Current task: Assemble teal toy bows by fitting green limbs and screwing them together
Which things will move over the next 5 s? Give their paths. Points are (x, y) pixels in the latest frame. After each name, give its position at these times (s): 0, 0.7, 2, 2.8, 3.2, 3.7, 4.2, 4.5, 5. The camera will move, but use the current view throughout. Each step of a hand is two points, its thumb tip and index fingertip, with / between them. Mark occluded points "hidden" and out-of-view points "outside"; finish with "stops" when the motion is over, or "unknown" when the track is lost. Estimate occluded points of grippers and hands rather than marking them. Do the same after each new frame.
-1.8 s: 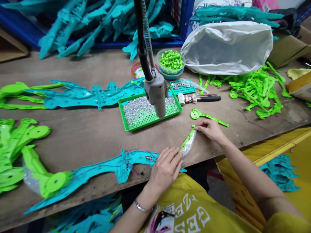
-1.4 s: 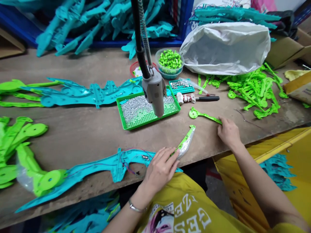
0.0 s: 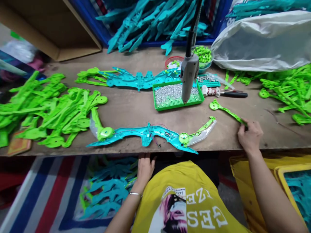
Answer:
green limb cover with round end: (227, 111) (225, 110) (227, 110) (225, 109) (226, 111) (205, 128) (200, 131) stops
green limb half with clear blade: (199, 134) (199, 134) (202, 131) (203, 129) (203, 129) (203, 127) (201, 129) (201, 136) (202, 135)
left hand: (154, 156)/(153, 153) (160, 179)/(159, 182) (192, 142)/(198, 136) (193, 141)/(198, 134) (194, 141)/(197, 134) (191, 141)/(197, 134) (191, 140)/(194, 130) (196, 140)/(181, 120) (193, 140)/(192, 127)
right hand: (243, 124)/(241, 119) (243, 124)/(239, 120) (213, 118)/(212, 119) (233, 119)/(231, 115) (246, 116)/(241, 112) (218, 111)/(219, 112) (211, 115)/(212, 116) stops

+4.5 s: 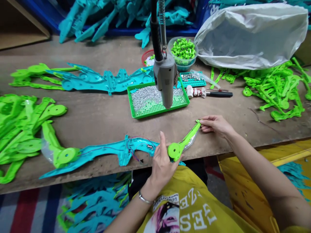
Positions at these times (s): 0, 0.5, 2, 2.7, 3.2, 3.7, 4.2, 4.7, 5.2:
green limb cover with round end: (185, 142) (186, 141) (189, 137) (185, 141) (186, 141) (188, 139) (185, 142) stops
left hand: (183, 153)/(164, 134) (180, 151)/(177, 139) (188, 147)/(184, 144) (181, 152)/(175, 136) (182, 152)/(178, 142) (186, 150)/(183, 139) (176, 157)/(173, 141) (176, 155)/(172, 139) (177, 158)/(173, 139)

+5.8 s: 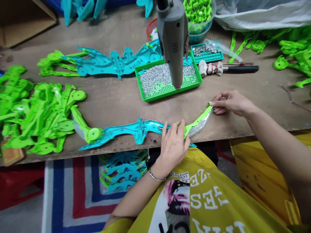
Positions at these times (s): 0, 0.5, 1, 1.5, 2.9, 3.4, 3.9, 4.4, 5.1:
green limb cover with round end: (195, 123) (196, 123) (197, 122) (197, 121) (203, 116) (203, 116) (197, 123) (197, 122) (200, 118)
green limb half with clear blade: (198, 127) (199, 127) (200, 126) (200, 125) (206, 120) (205, 121) (199, 127) (200, 127) (205, 119)
left hand: (187, 134)/(185, 121) (190, 136)/(189, 122) (190, 135)/(191, 121) (190, 135)/(192, 121) (198, 127)/(197, 116) (199, 129)/(199, 115) (182, 123)/(183, 119) (183, 136)/(182, 133) (184, 133)/(184, 128)
right hand: (209, 105)/(214, 103) (207, 104)/(213, 103) (207, 105)/(213, 103) (206, 105)/(212, 103) (210, 101)/(215, 102) (205, 106)/(207, 106) (200, 113)/(203, 110) (200, 115)/(204, 110) (191, 121)/(196, 117)

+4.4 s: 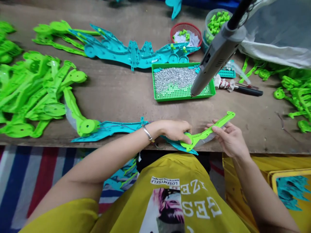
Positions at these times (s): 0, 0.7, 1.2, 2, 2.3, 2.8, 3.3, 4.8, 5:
green limb cover with round end: (206, 133) (209, 129) (206, 126) (203, 125) (202, 125) (201, 121) (200, 121) (192, 127) (196, 124)
green limb half with clear blade: (208, 138) (214, 131) (209, 131) (206, 128) (205, 129) (204, 125) (203, 125) (197, 131) hidden
grey hanging electric screwdriver: (217, 58) (217, 58) (217, 58) (217, 58) (217, 58) (217, 58) (237, 45) (239, 102) (238, 109)
left hand: (190, 144)/(188, 140) (191, 141)/(190, 135) (187, 135)/(188, 132) (189, 134)/(188, 133) (189, 135)/(187, 133) (185, 130)/(184, 126) (189, 144)/(191, 133) (185, 139)/(187, 135) (186, 139)/(187, 136)
right hand: (212, 127)/(214, 122) (203, 130)/(205, 127) (193, 138)/(195, 131) (188, 139)/(188, 136) (187, 139)/(187, 139) (212, 120)/(217, 115) (202, 77)/(211, 54) (200, 111)/(203, 105) (199, 119)/(204, 111)

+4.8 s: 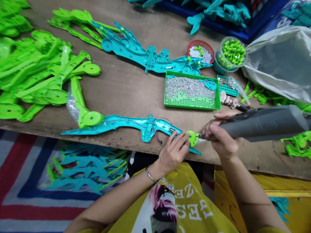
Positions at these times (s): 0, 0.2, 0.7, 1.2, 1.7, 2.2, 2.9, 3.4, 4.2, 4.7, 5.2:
green limb cover with round end: (195, 137) (200, 134) (201, 133) (205, 129) (202, 132) (202, 132) (202, 132) (200, 134) (203, 132) stops
green limb half with clear blade: (201, 141) hidden hidden hidden (205, 136) (205, 136) (204, 137) (203, 138) (205, 136) stops
grey hanging electric screwdriver: (258, 126) (256, 130) (246, 139) (248, 109) (249, 86) (239, 82) (259, 129) (266, 114) (248, 89) (276, 109) (257, 107)
left hand: (188, 148)/(190, 143) (188, 147)/(190, 144) (187, 148)/(191, 144) (186, 148)/(191, 145) (193, 150)/(196, 140) stops
right hand: (213, 124)/(216, 120) (211, 132)/(216, 125) (203, 137)/(206, 130) unknown

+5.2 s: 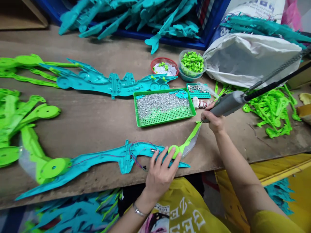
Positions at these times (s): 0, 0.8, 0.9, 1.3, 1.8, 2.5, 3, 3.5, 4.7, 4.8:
green limb cover with round end: (187, 142) (187, 142) (187, 143) (186, 145) (192, 146) (193, 151) (192, 151) (190, 148) (203, 142) (204, 141)
green limb half with clear blade: (190, 146) (190, 147) (190, 148) (189, 150) (194, 151) (196, 156) (195, 155) (193, 151) (206, 145) (208, 143)
grey hanging electric screwdriver: (225, 106) (208, 94) (207, 91) (195, 88) stops
teal bow body with wires: (126, 156) (126, 156) (126, 156) (126, 156) (129, 157) (132, 160) (134, 161) (134, 161) (157, 153) (159, 152)
left hand: (176, 163)/(181, 155) (178, 166)/(177, 155) (178, 168)/(175, 156) (173, 168)/(167, 147) (186, 175)/(185, 146) (168, 163)/(169, 161) (169, 161)/(172, 161) (132, 178)/(127, 172) (160, 171)/(161, 163) (161, 171)/(161, 163)
right hand: (203, 111)/(207, 109) (187, 113)/(195, 96) (191, 119)/(201, 98) (198, 144)/(196, 141) (197, 143)/(201, 137) (197, 143)/(198, 138) (193, 141)/(196, 137) (190, 151)/(196, 139) (205, 160)/(202, 139) (206, 159)/(202, 140)

